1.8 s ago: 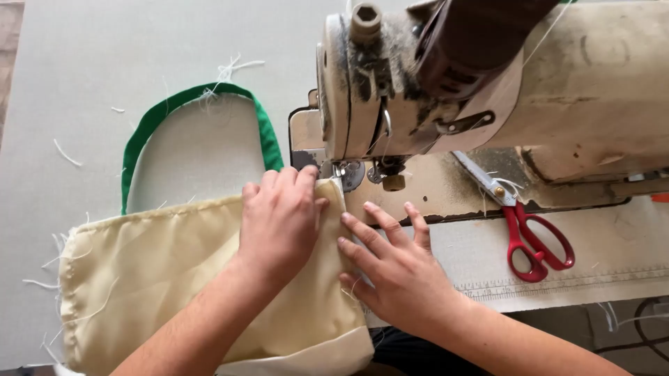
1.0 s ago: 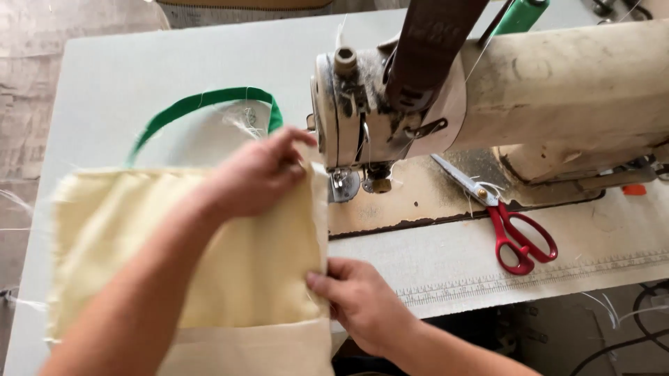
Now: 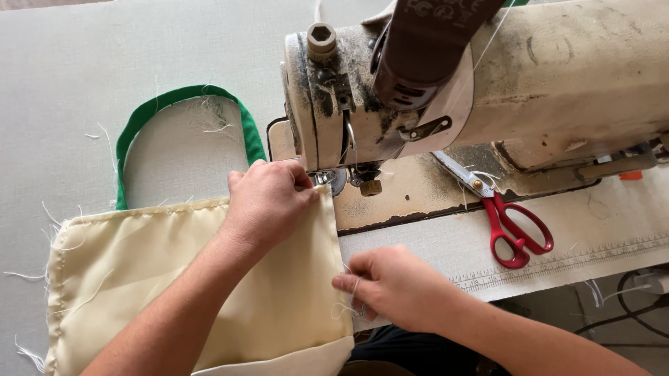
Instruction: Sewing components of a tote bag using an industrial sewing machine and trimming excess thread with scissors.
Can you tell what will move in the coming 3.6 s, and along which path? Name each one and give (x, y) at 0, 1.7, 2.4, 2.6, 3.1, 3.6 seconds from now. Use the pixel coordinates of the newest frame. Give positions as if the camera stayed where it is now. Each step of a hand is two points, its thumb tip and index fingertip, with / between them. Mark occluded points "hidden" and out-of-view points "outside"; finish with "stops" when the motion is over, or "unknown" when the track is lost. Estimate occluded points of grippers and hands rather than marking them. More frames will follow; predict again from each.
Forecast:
left hand: (313, 187)/(310, 198) (338, 230)/(333, 204) (334, 232)/(332, 196) (342, 336)/(342, 308) (315, 329)/(326, 320) (330, 267)/(327, 239)
right hand: (334, 270)/(342, 287) (605, 174)/(618, 163) (494, 236)/(495, 215) (389, 324)/(372, 303) (346, 315)/(355, 290) (353, 312)/(349, 309)

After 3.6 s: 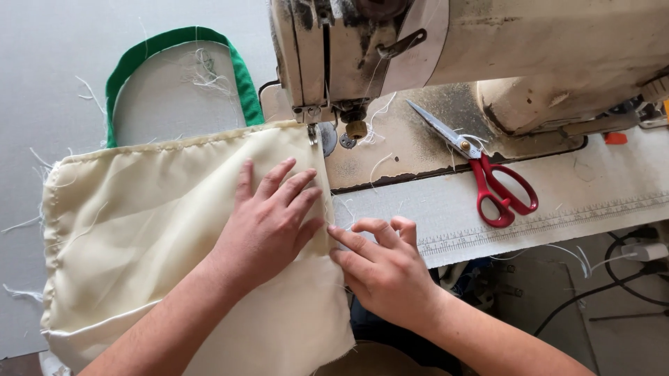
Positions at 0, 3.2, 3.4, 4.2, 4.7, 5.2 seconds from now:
cream tote bag panel with green handle: (193, 256) (204, 189) (204, 189) (202, 200) (194, 198) (181, 193)
red-handled scissors: (480, 164) hidden (504, 156) (515, 152) stops
left hand: (318, 219)/(315, 192) outside (359, 18)/(345, 8) (329, 301)/(331, 275) (265, 228)/(282, 224) (293, 202)/(302, 204)
right hand: (339, 256)/(335, 254) (555, 106)/(575, 132) (483, 172)/(497, 178) (352, 140)/(368, 112) (377, 223)/(380, 188) (341, 196)/(356, 161)

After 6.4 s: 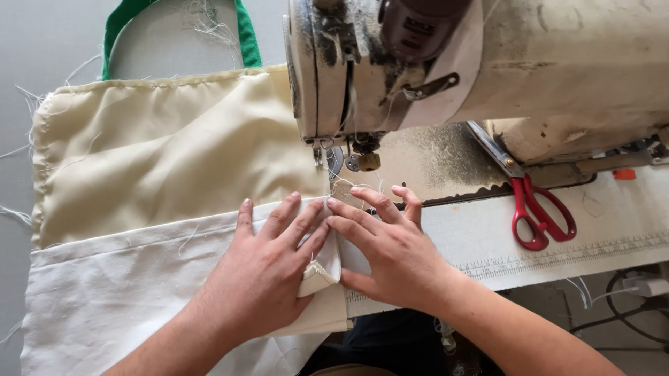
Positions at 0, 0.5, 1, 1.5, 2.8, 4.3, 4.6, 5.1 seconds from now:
cream tote bag panel with green handle: (178, 204) (168, 166) (177, 159) (177, 158) (170, 112) (176, 105) (175, 94) (178, 97)
long cream fabric strip: (317, 311) (305, 286) (323, 311) (320, 321) (299, 283) (295, 288) (292, 283) (293, 281)
left hand: (316, 288)/(326, 221) (310, 247)/(323, 178) (319, 263)/(321, 265) (324, 261)/(324, 259) (307, 211)/(322, 180) (309, 206)/(317, 204) (310, 197)/(313, 194) (306, 177)/(305, 184)
right hand: (338, 268)/(329, 221) (327, 230)/(326, 177) (369, 264)/(367, 257) (336, 259)/(332, 252) (321, 240)/(331, 214) (326, 238)/(333, 213) (324, 235)/(332, 208) (328, 256)/(325, 250)

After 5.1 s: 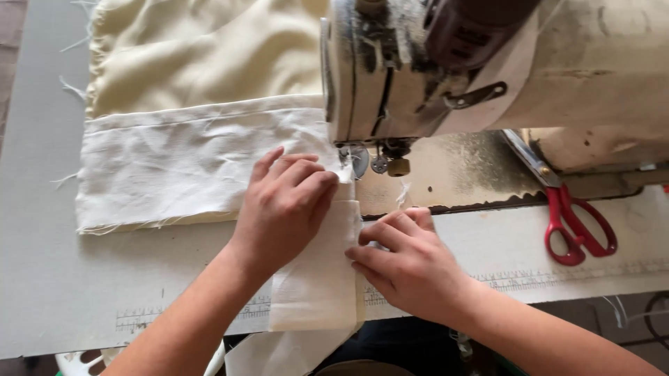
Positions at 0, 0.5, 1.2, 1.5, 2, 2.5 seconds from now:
long cream fabric strip: (316, 282) (319, 278) (314, 302) (313, 296) (314, 294) (313, 281)
left hand: (332, 178)/(331, 185) (303, 293)/(276, 275) (327, 229)/(324, 188) (332, 197)/(332, 205) (334, 204)/(336, 205) (333, 206)/(336, 197)
right hand: (351, 259)/(348, 251) (375, 343)/(385, 351) (345, 356)/(336, 354) (344, 350)/(337, 345) (382, 274)/(372, 256) (385, 211)/(351, 193)

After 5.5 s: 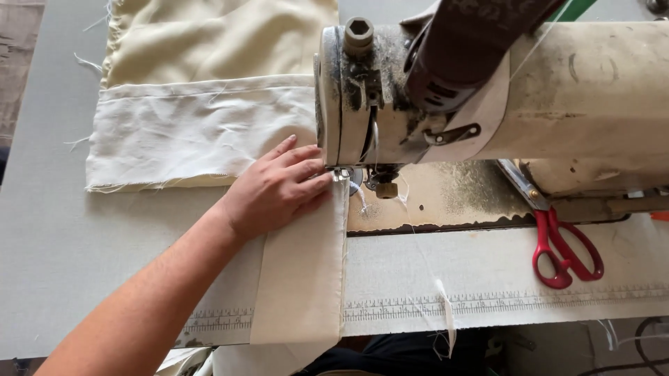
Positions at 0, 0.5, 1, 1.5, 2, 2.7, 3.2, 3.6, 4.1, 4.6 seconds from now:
cream tote bag panel with green handle: (214, 73) (212, 77) (210, 77) (219, 83) (214, 116) (213, 127) (207, 124) (220, 111) (172, 174) (162, 231)
red-handled scissors: (546, 217) (546, 217) (546, 217) (545, 230) (441, 207) (439, 202) (442, 200) (508, 197) (496, 187) (496, 187)
long cream fabric strip: (300, 282) (301, 285) (306, 294) (288, 297) (278, 292) (278, 295) (275, 294) (279, 282) (280, 293) (316, 309)
left hand: (328, 192)/(332, 181) (329, 191)/(335, 180) (347, 200)/(323, 151) (333, 194)/(327, 163) (345, 216)/(326, 161) (346, 216)/(330, 161) (339, 220)/(329, 154) (200, 152)/(226, 131) (218, 232)/(228, 237) (290, 236)/(310, 234)

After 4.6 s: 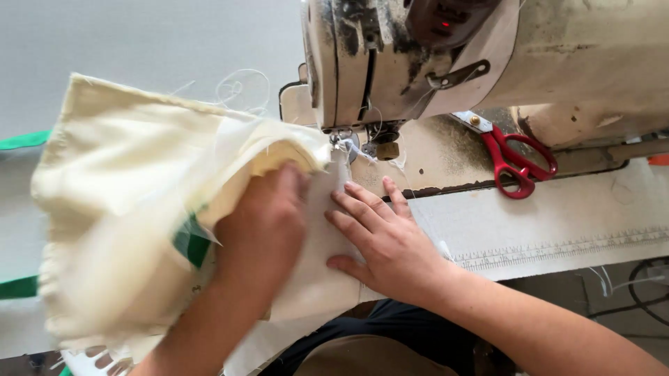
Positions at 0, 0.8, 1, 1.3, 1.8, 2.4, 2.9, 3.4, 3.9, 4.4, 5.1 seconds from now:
cream tote bag panel with green handle: (152, 198) (182, 49) (205, 54) (180, 117) (138, 102) (164, 149) (182, 153) (181, 161) (183, 164) (182, 159) (174, 301)
long cream fabric strip: (319, 272) (310, 242) (312, 245) (313, 264) (310, 253) (314, 273) (317, 276) (325, 274) (325, 274) (325, 274) hidden
left hand: (287, 198)/(307, 196) (210, 103)/(220, 119) (272, 82)/(258, 105) (341, 175)/(310, 166) (294, 111)/(282, 130) (310, 143)/(300, 159) (327, 187)/(333, 184) (327, 193)/(340, 173) (325, 185)/(337, 169) (328, 315)/(304, 246) outside
right hand: (328, 260)/(329, 214) (325, 266)/(331, 188) (331, 272)/(333, 184) (326, 270)/(337, 187) (327, 278)/(322, 178) (312, 264)/(328, 179) (317, 262)/(342, 186) (363, 258)/(370, 183) (576, 170)/(615, 142) (447, 269)/(447, 243) (342, 300)/(332, 296)

